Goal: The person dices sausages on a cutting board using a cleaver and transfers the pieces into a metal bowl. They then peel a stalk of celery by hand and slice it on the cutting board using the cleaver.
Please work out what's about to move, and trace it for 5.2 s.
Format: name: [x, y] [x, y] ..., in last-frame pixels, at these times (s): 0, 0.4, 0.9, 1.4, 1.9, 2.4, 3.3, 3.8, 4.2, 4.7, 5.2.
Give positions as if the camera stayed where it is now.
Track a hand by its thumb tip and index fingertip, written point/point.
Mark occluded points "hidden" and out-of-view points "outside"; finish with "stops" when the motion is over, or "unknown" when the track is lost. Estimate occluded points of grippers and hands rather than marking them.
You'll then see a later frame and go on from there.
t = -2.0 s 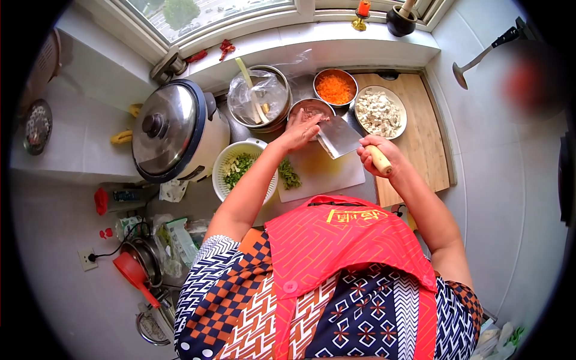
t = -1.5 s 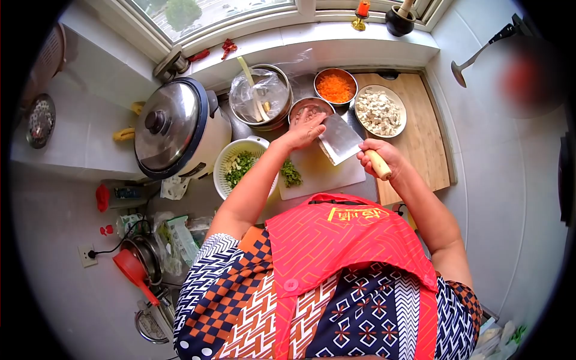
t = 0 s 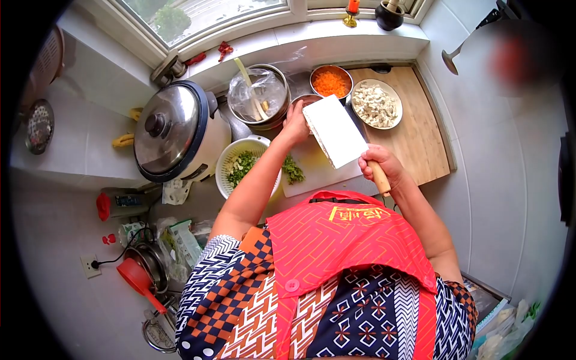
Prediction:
cleaver with wooden handle: [340, 138] [346, 128] [342, 132] [345, 139] [344, 138] [356, 155] [352, 152] stops
metal bowl of diced sausage: [306, 112] [306, 112] [306, 112] [306, 112] [306, 112] [306, 112] [306, 112] [306, 112] [309, 114] [315, 120] [339, 158]
left hand: [314, 119]/[314, 104] [305, 107]/[312, 107] [276, 102]/[308, 107] [276, 101]/[301, 105] [295, 99]/[299, 105] [320, 134]/[322, 130] [329, 165]/[331, 162] [331, 164]/[331, 160] [323, 160]/[323, 154] [313, 163]/[313, 158] [332, 174]/[320, 158]
right hand: [363, 153]/[363, 156] [363, 147]/[363, 149] [358, 149]/[358, 151] [363, 155]/[363, 160] [359, 153]/[359, 156] [370, 177]/[370, 179] [364, 170]/[364, 165] [363, 164]/[365, 151] [327, 126]/[329, 129] [329, 135]/[326, 136] [356, 172]/[352, 170]

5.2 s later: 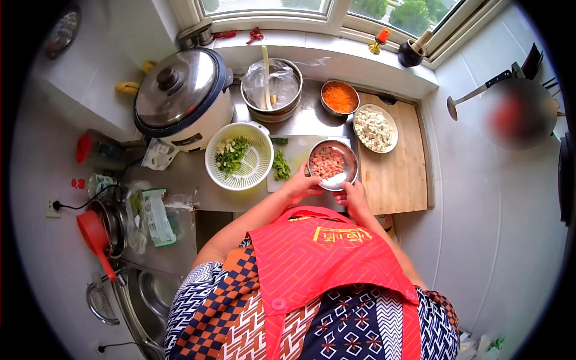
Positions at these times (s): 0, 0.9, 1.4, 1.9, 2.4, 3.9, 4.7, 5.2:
metal bowl of diced sausage: [332, 165] [254, 214] [193, 207] [193, 188] stops
left hand: [322, 178]/[313, 161] [258, 237]/[253, 222] [202, 226]/[200, 215] [199, 207]/[198, 197] [202, 201]/[197, 194] [228, 205]/[235, 198] [179, 209]/[180, 199] [188, 203]/[185, 197]
right hand: [344, 183]/[341, 180] [279, 219]/[273, 207] [228, 219]/[226, 208] [235, 186]/[234, 194] [236, 199]/[232, 203] [246, 201]/[247, 199] [187, 191]/[183, 188] [184, 197]/[181, 193]

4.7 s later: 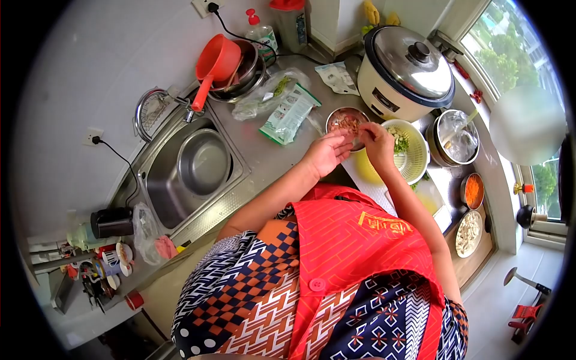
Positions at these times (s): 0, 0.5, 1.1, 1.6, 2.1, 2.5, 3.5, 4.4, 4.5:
clear plastic bag: [458, 135] [458, 135] [458, 135] [458, 135] [458, 135] [460, 135] [469, 143] [460, 139] [461, 137]
left hand: [341, 137]/[348, 131] [341, 138]/[344, 132] [341, 143]/[343, 137] [351, 150]/[354, 146] [363, 159]/[366, 149] [421, 164]/[430, 154] [460, 160]/[462, 160] [451, 153]/[457, 140] [450, 151]/[456, 137]
right hand: [362, 134]/[362, 129] [350, 133]/[349, 127] [347, 137]/[345, 132] [360, 148]/[358, 145] [395, 147]/[396, 138] [454, 148]/[453, 143] [469, 144]/[466, 131] [474, 118]/[474, 122] [473, 117]/[475, 120]

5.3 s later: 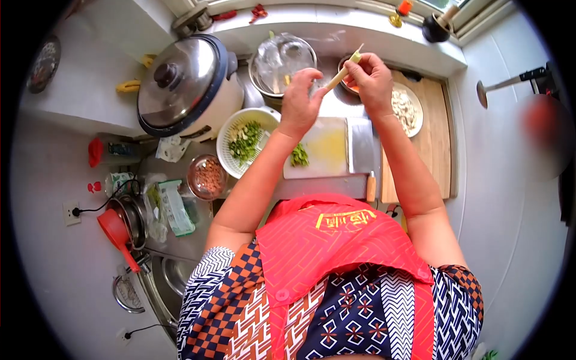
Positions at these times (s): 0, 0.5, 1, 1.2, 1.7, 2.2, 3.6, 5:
cleaver with wooden handle: [362, 150] [362, 150] [359, 150] [359, 149] [350, 155] [342, 153] [351, 156] [341, 151]
pale green celery stalk: [326, 87] [340, 166] [315, 180] [313, 178] [312, 180] [312, 178] [315, 175] [312, 172]
left hand: [325, 90]/[318, 76] [344, 166]/[343, 158] [331, 167]/[333, 161] [330, 165]/[333, 159] [334, 167]/[337, 164] [341, 165]/[344, 161] [346, 165]/[349, 161] [341, 163]/[344, 160]
right hand: [348, 62]/[350, 63] [358, 159]/[360, 158] [364, 180]/[371, 162] [368, 174]/[372, 159] [373, 181]/[368, 170] [363, 173]/[363, 171] [374, 174]/[372, 174] [364, 170]/[363, 169]

